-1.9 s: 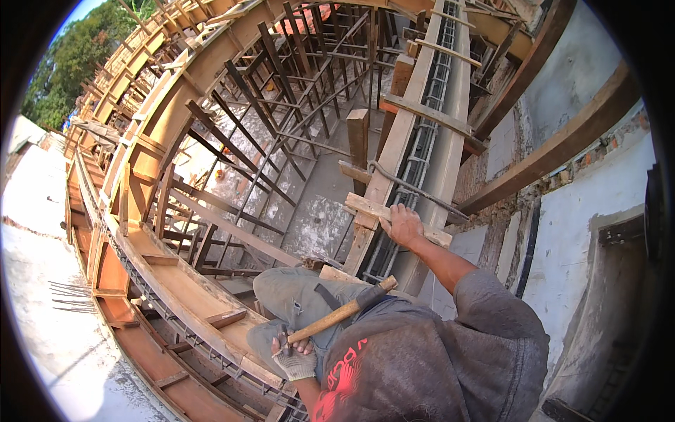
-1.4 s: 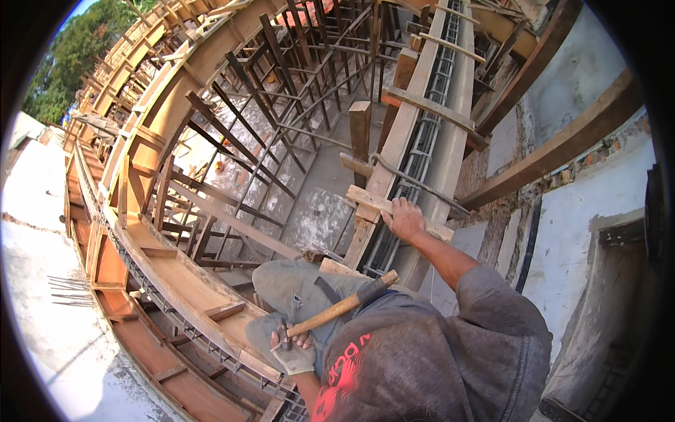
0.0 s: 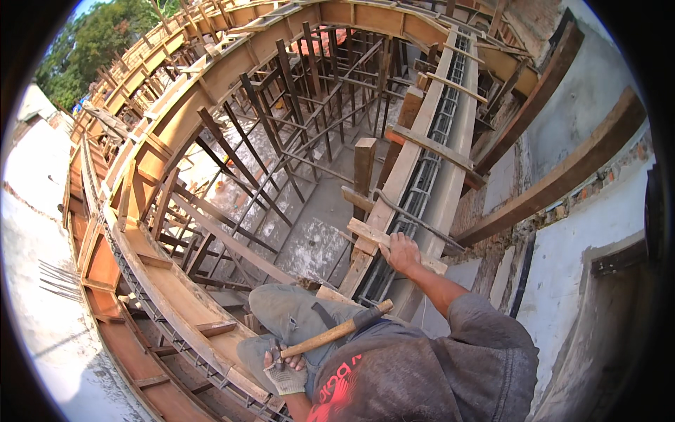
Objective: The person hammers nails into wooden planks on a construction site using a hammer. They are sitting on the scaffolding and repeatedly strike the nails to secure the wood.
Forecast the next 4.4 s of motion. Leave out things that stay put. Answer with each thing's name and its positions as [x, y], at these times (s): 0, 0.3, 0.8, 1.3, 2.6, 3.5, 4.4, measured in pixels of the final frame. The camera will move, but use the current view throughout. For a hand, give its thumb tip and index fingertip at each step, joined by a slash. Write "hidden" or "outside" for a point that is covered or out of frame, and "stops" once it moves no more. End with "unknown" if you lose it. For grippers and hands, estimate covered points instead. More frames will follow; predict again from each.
wooden-handled claw hammer: [332, 334] [332, 335] [332, 335] [334, 334] [323, 332] [291, 336] [299, 322]
left hand: [263, 354]/[282, 352] [263, 354]/[282, 351] [263, 355]/[282, 351] [269, 352]/[286, 351] [277, 336]/[291, 342] [265, 365]/[284, 356] [283, 399]/[282, 394]
right hand: [381, 246]/[394, 241] [381, 246]/[394, 240] [382, 246]/[394, 240] [385, 243]/[397, 236] [375, 222]/[381, 206] [302, 327]/[293, 317] [306, 329]/[296, 318]

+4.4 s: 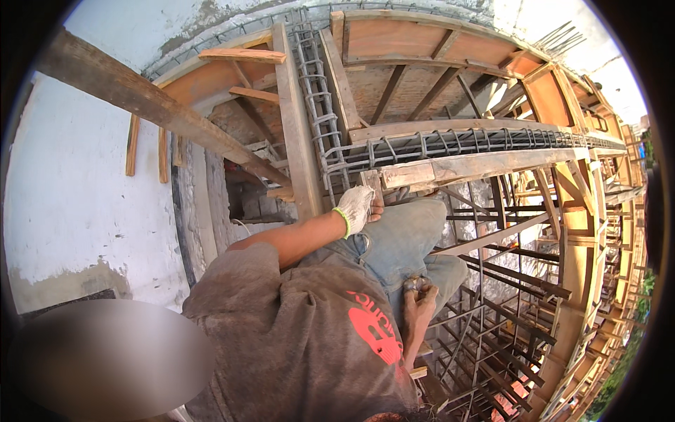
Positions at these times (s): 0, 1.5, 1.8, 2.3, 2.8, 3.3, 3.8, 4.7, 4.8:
wooden-handled claw hammer: [418, 288] [412, 289] [413, 288] [414, 287] [414, 286] [417, 285] [420, 285] [403, 287] [403, 285]
left hand: [368, 189]/[375, 195] [420, 222]/[426, 226] [423, 214]/[420, 226] [427, 221]/[425, 229] [426, 214]/[421, 227] [429, 213]/[423, 226] [428, 212]/[423, 226] [415, 208]/[414, 222] [414, 206]/[413, 219]

